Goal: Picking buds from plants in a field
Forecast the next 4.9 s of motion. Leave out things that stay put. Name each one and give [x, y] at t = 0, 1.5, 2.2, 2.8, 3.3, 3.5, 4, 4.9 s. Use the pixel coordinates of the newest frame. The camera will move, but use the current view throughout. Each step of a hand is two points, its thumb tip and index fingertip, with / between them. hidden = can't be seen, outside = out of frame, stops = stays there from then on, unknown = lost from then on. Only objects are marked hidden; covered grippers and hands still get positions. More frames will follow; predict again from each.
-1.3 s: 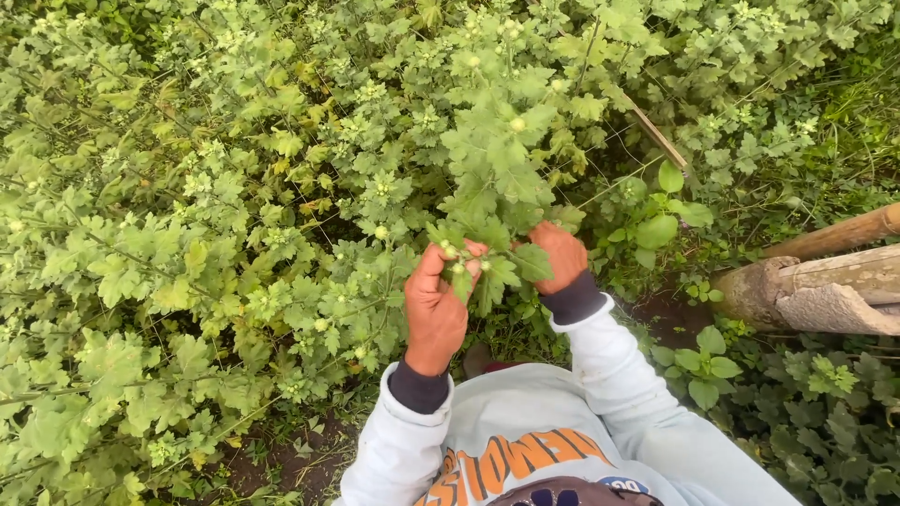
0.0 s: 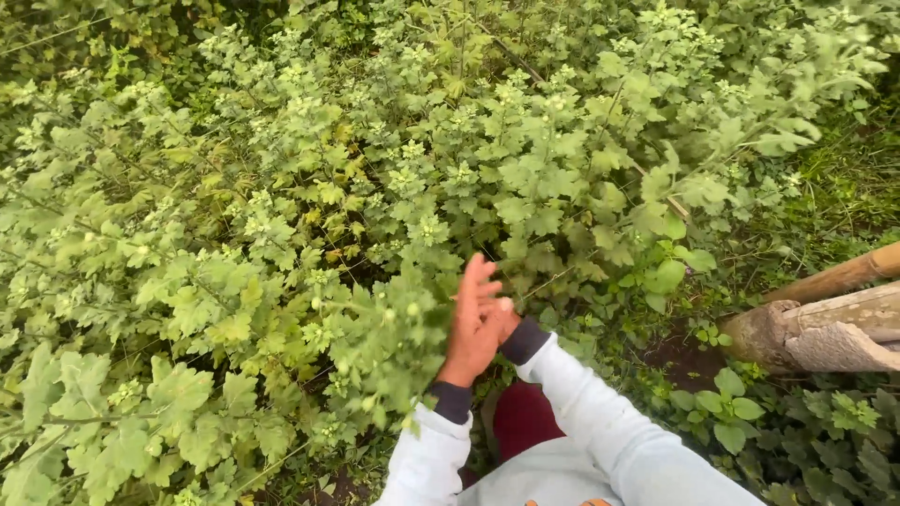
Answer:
tall leafy stem with round buds: hidden [523, 185] [573, 199] [602, 210] [589, 206] [610, 214] [640, 223] [516, 221]
left hand: [506, 303]/[478, 256] [549, 198]/[538, 201] [583, 202]/[577, 212] [600, 212]/[601, 211] [585, 217]/[586, 216] [607, 214]/[607, 216] [627, 229]/[626, 237] [538, 214]/[535, 221]
right hand: [457, 313]/[453, 292] [539, 204]/[528, 197] [573, 219]/[575, 207] [618, 206]/[612, 184] [606, 229]/[606, 230] [647, 216]/[645, 199] [667, 200]/[657, 213] [533, 239]/[529, 233]

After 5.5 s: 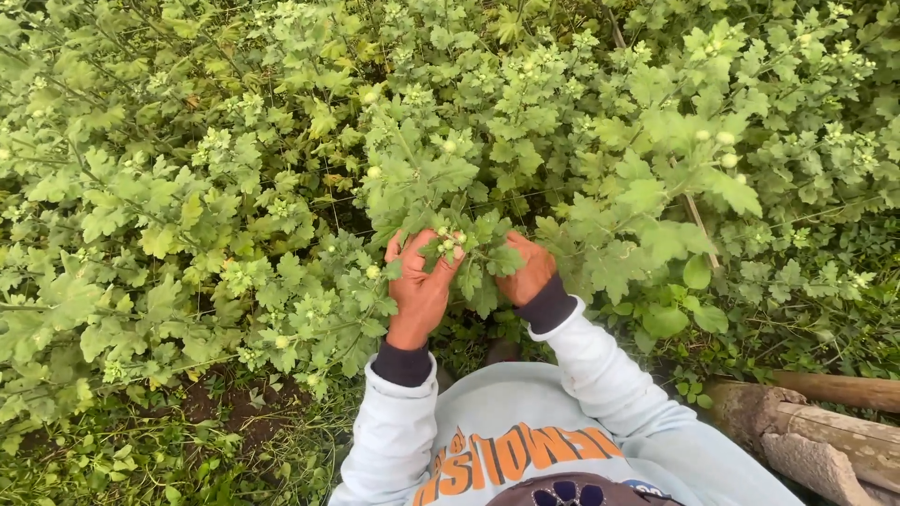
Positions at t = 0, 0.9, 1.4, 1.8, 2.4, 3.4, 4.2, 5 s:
tall leafy stem with round buds: [451, 243] [451, 237] [476, 259] [486, 265] [473, 229] hidden [636, 86] [636, 86]
leafy stem with small buds: hidden hidden hidden hidden hidden [538, 69] [477, 172] [485, 209]
left hand: [451, 252]/[454, 249] [458, 244]/[458, 247] [485, 260]/[485, 258] [492, 269]/[495, 269] [469, 246]/[461, 221] [394, 205]/[323, 188] [470, 198]/[448, 170] [491, 215]/[482, 209]
right hand: [493, 262]/[495, 249] [487, 255]/[495, 229] [499, 254]/[488, 239] [510, 265]/[502, 254] [523, 255]/[517, 256] [527, 107]/[548, 76] [485, 177]/[479, 163] [496, 201]/[488, 191]

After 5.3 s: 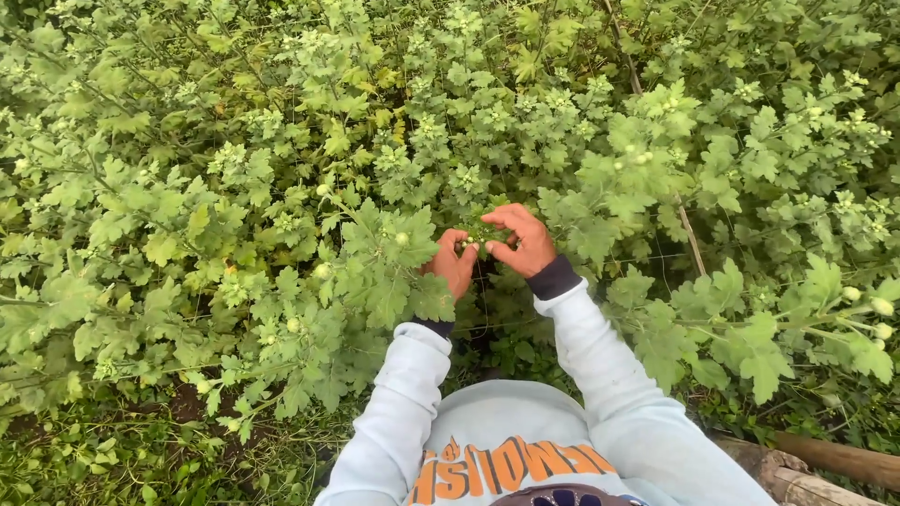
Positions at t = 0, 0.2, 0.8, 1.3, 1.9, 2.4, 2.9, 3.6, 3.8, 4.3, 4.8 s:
leafy stem with small buds: [475, 243] [481, 244] [474, 248] [480, 250] [485, 248] [486, 244] [483, 242] [488, 236] [489, 236] [517, 226] [522, 240]
left hand: [475, 244]/[468, 239] [483, 246]/[476, 240] [479, 252]/[474, 245] [490, 254]/[485, 243] [486, 255]/[485, 240] [484, 250]/[484, 241] [484, 248]/[484, 240] [488, 248]/[486, 245] [487, 244]/[488, 243] [501, 241]/[491, 236] [519, 241]/[512, 235]
right hand: [489, 243]/[483, 219] [491, 241]/[487, 231] [496, 235]/[494, 222] [488, 250]/[488, 243] [489, 255]/[497, 244] [496, 239]/[494, 236] [496, 243]/[493, 229] [495, 239]/[501, 237] [495, 240]/[499, 238] [521, 227]/[529, 231] [527, 240]/[529, 238]

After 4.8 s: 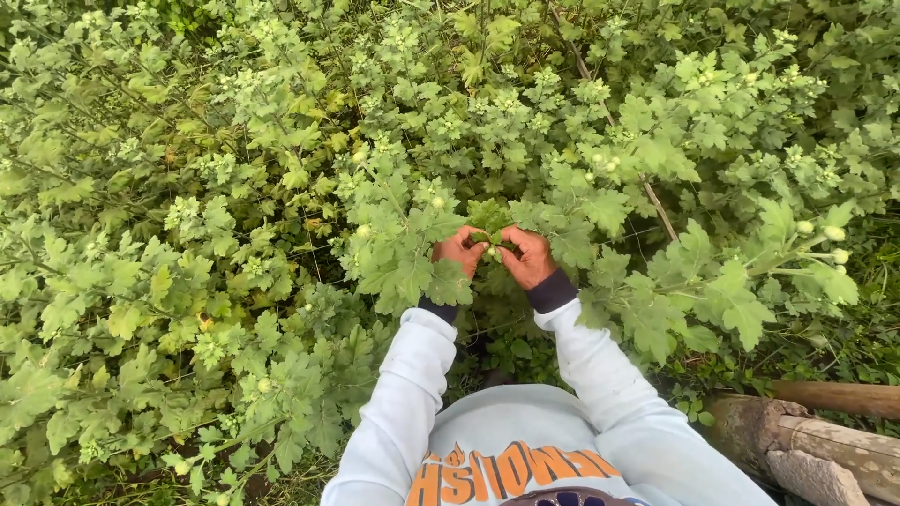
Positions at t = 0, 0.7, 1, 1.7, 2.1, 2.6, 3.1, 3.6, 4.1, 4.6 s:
leafy stem with small buds: [492, 246] [429, 234] [414, 239] [436, 248] [444, 250] hidden hidden hidden hidden hidden
leafy stem with tight bud cluster: hidden hidden hidden hidden hidden hidden [351, 254] [333, 253] [348, 282] [376, 292]
left hand: [490, 247]/[482, 242] [438, 234]/[432, 228] [421, 242]/[416, 237] [433, 257]/[431, 251] [443, 261]/[441, 256] [428, 266]/[414, 249] [356, 274]/[323, 261] [368, 277]/[342, 263] [356, 288]/[346, 277] [383, 303]/[364, 283]
right hand: [497, 246]/[498, 244] [456, 270]/[446, 252] [463, 244]/[463, 231] [477, 230]/[471, 231] [465, 234]/[470, 224] [480, 262]/[486, 240] [441, 264]/[439, 258] [380, 261]/[359, 243] [367, 276]/[348, 267] [392, 293]/[390, 281]

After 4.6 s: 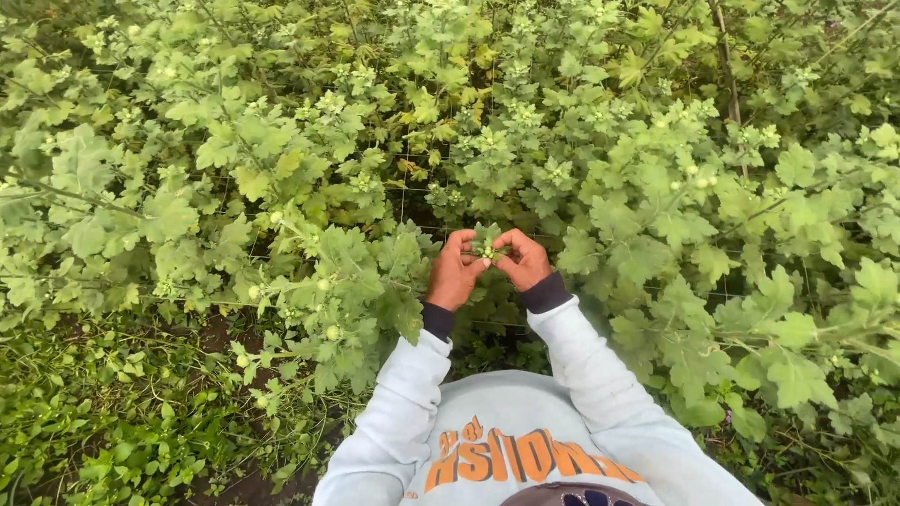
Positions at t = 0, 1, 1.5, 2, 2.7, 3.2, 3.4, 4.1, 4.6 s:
leafy stem with tight bud cluster: [485, 249] [495, 258] stops
left hand: [487, 262]/[473, 236] [488, 266]/[486, 261] [491, 270]/[489, 266] [490, 272]/[488, 268] [488, 257]/[490, 260] [480, 265]/[484, 253] [477, 267]/[484, 256] stops
right hand: [493, 257]/[496, 245] [502, 259]/[507, 250] [513, 254]/[508, 253] [504, 253]/[497, 258] [506, 257]/[501, 254] [498, 265]/[493, 251] [504, 261]/[497, 257] [500, 269]/[495, 265] [498, 262]/[489, 253]

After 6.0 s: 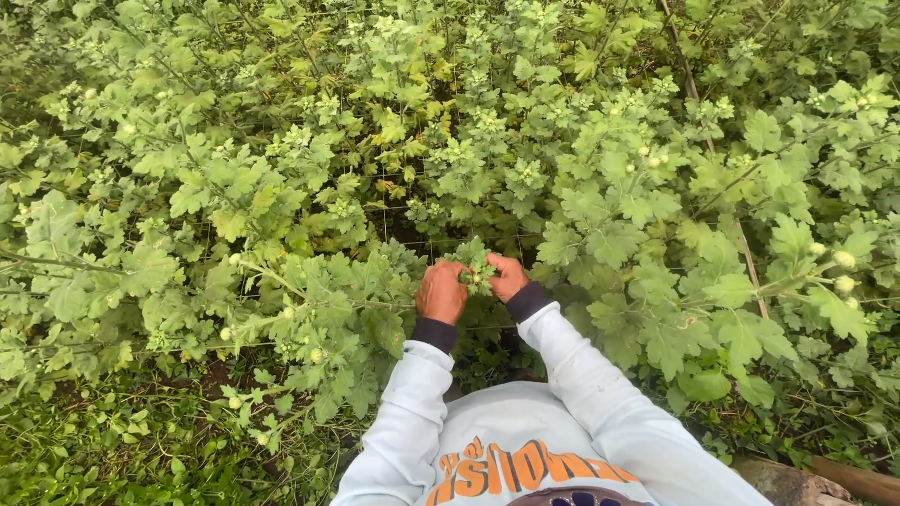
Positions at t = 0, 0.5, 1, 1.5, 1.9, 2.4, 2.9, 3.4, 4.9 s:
leafy stem with tight bud cluster: [477, 274] [431, 209] [431, 209] [431, 209] hidden hidden hidden hidden hidden
short stem with small buds: hidden hidden hidden hidden hidden hidden [536, 143] [526, 146] [531, 189]
left hand: [458, 285]/[465, 278] [445, 254]/[445, 266] [466, 267]/[467, 265] [465, 258]/[465, 253] [495, 214]/[495, 211] [539, 169]/[536, 169] [543, 168]/[534, 168] [510, 169]/[500, 155] [528, 187]/[530, 188]
right hand: [479, 276]/[475, 266] [498, 269]/[502, 241] [599, 243]/[636, 232] [580, 201]/[589, 192] [593, 119]/[613, 103] [574, 117]/[588, 116] [593, 141]/[594, 133] [540, 149]/[538, 136] [532, 197]/[534, 190]

